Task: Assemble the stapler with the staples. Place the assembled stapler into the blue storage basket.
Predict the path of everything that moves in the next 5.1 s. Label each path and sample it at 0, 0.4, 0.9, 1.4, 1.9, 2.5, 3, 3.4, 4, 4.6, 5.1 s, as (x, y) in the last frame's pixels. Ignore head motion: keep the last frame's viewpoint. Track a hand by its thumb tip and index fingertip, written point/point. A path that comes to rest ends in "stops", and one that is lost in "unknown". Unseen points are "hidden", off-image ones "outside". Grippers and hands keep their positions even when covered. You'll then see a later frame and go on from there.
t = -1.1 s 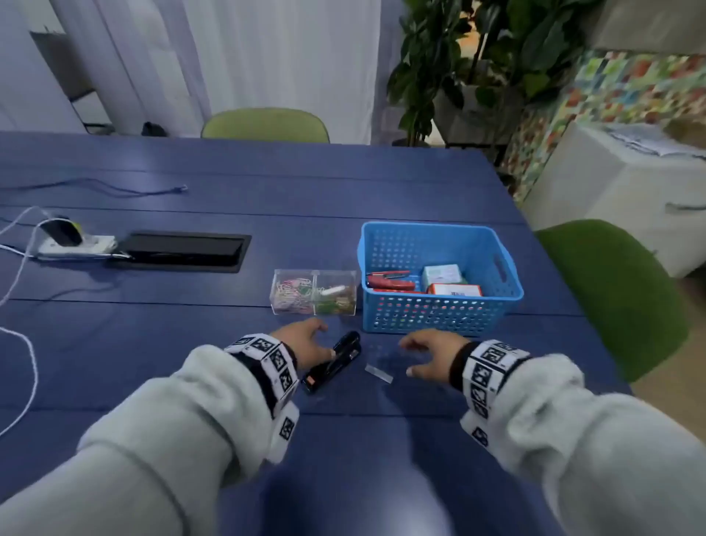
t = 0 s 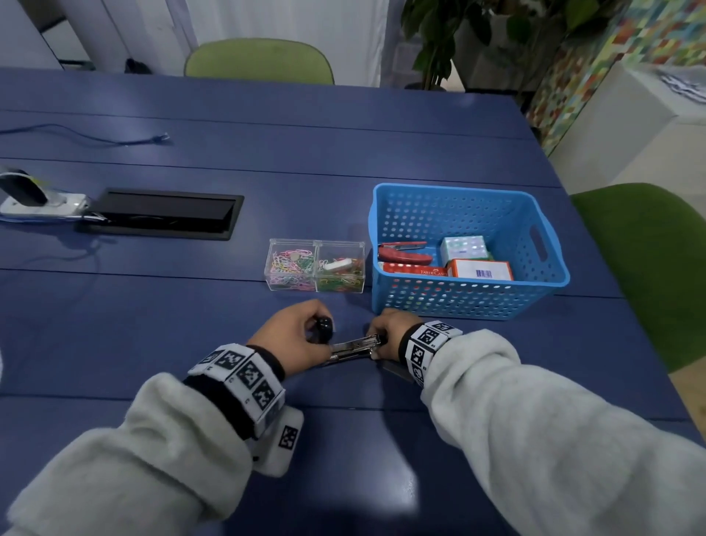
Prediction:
black stapler: (344, 347) (321, 350) (334, 350) (348, 353) (348, 355) (344, 354) (342, 352) (334, 351) (363, 339) (373, 344) (380, 335)
silver strip of staples: hidden hidden hidden (395, 369) (384, 345) (368, 349) hidden hidden hidden hidden hidden
left hand: (328, 351)/(331, 333) (274, 355)/(272, 343) (305, 367)/(322, 328) (311, 361)/(345, 336) (310, 359)/(346, 339) (313, 357)/(347, 340) (314, 361)/(337, 333) (287, 364)/(285, 345) (348, 346)/(346, 318) (371, 358)/(373, 326) (363, 354)/(366, 324)
right hand: (371, 356)/(369, 338) (371, 356)/(373, 339) (372, 357)/(374, 340) (399, 380)/(405, 368) (393, 357)/(388, 347) (370, 351)/(369, 349) (370, 357)/(371, 352) (382, 353)/(382, 346) (381, 343)/(379, 334) (370, 329)/(379, 340) (406, 321)/(407, 330)

